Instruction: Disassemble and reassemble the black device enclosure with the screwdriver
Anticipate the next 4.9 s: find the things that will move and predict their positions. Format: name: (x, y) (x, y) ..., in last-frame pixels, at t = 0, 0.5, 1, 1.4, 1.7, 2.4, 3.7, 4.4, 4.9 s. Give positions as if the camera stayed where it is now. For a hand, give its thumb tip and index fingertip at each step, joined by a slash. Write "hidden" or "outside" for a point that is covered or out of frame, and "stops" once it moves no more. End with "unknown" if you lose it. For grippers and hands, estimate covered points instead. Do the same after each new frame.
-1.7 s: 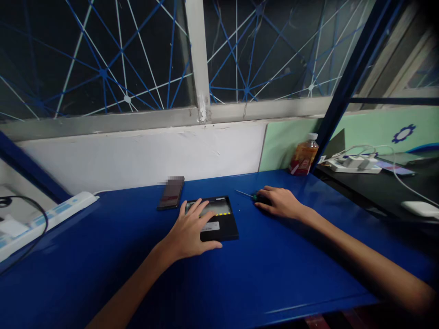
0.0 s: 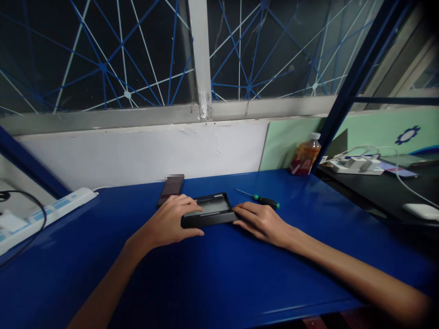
green and black screwdriver: (263, 200) (263, 200) (263, 200) (263, 199) (263, 199) (264, 182) (265, 168) (243, 185) (244, 184)
enclosure base with green circuit board: (209, 218) (209, 210) (223, 236) (222, 236) (221, 237) (221, 238) (222, 237) (220, 227) (220, 226)
left hand: (203, 233)/(203, 213) (195, 216)/(198, 208) (205, 223)/(204, 229) (205, 224)/(204, 229) (204, 223)/(202, 228) (190, 209)/(181, 218) (230, 232)/(220, 213) (229, 244)/(229, 217) (230, 242)/(229, 216)
right hand: (240, 224)/(232, 213) (242, 212)/(235, 201) (241, 214)/(238, 219) (249, 204)/(247, 201) (263, 206)/(269, 200) (265, 187)/(267, 184) (267, 171)/(266, 165) (239, 185)/(246, 186) (241, 184)/(246, 185)

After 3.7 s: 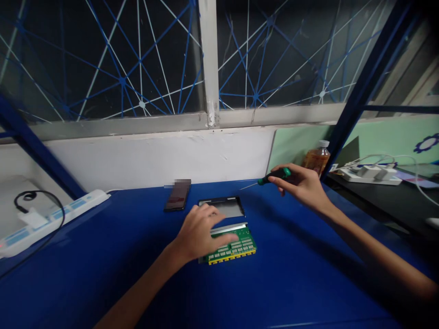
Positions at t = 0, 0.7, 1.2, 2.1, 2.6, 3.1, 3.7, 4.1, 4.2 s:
green and black screwdriver: (272, 176) (250, 193) (251, 192) (245, 189) stops
enclosure base with green circuit board: (228, 245) (226, 234) stops
left hand: (236, 240)/(226, 219) (235, 252)/(235, 224) (235, 250)/(235, 223) (238, 219)/(240, 212) (243, 212)/(246, 215) stops
right hand: (273, 180)/(272, 173) (246, 193)/(252, 194) (247, 191)/(252, 193) (242, 192)/(242, 192) (241, 196)/(239, 188) (241, 192)/(241, 190) (239, 195)/(234, 189) (236, 202)/(232, 186) (234, 202)/(231, 186)

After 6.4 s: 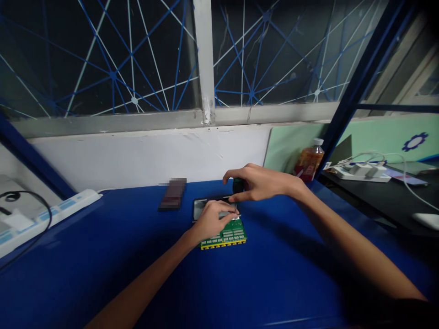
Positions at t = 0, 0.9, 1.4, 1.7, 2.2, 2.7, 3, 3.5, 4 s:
green and black screwdriver: (238, 188) (238, 188) (238, 188) (238, 189) (237, 187) (238, 191) (238, 187) (240, 184) (254, 170)
right hand: (233, 200)/(227, 187) (232, 196)/(230, 185) (235, 196)/(225, 182) (234, 200)/(225, 184) (234, 199)/(230, 189) (246, 200)/(227, 192) (241, 195)/(229, 190) (241, 190)/(231, 184) (253, 174)/(247, 167)

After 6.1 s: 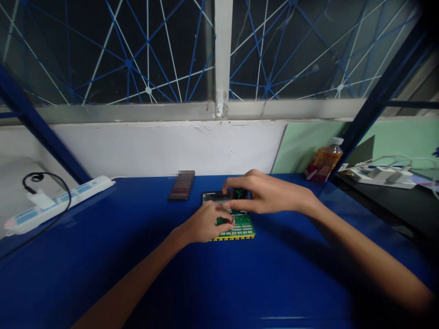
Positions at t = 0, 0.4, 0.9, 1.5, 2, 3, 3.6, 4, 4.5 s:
right hand: (230, 208)/(228, 201) (231, 207)/(222, 196) (231, 211)/(228, 197) (231, 209)/(228, 197) (229, 209)/(227, 197) (231, 208)/(223, 192) stops

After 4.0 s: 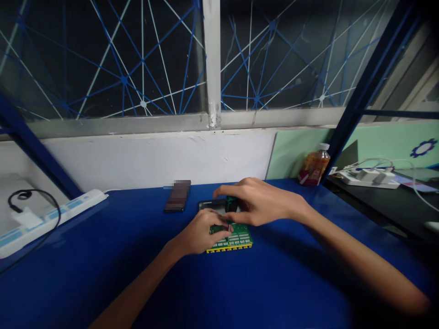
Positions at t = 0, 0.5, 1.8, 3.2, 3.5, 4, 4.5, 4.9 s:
green and black screwdriver: (232, 207) (231, 207) (229, 207) (262, 172) (275, 163) (229, 187) (211, 193) (211, 195)
left hand: (232, 233)/(234, 236) (233, 233)/(232, 236) (231, 235)/(232, 236) (242, 219)/(251, 217) (258, 217)/(265, 214) (214, 221)/(220, 219) (213, 222)/(215, 225) (211, 223)/(214, 225)
right hand: (231, 216)/(218, 204) (230, 217)/(218, 203) (227, 223)/(225, 207) (260, 177)/(252, 166) (273, 168)/(265, 158) (228, 191)/(222, 185) (211, 203)/(208, 197) (211, 203)/(207, 197)

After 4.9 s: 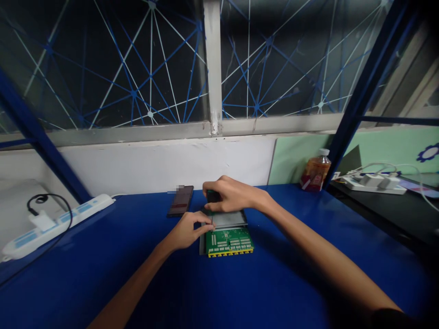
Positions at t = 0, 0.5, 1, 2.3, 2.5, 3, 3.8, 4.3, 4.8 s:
right hand: (212, 207)/(209, 201) (215, 212)/(202, 202) (210, 211)/(204, 202) (207, 208)/(205, 200) (211, 209)/(204, 198) (206, 206)/(203, 194) stops

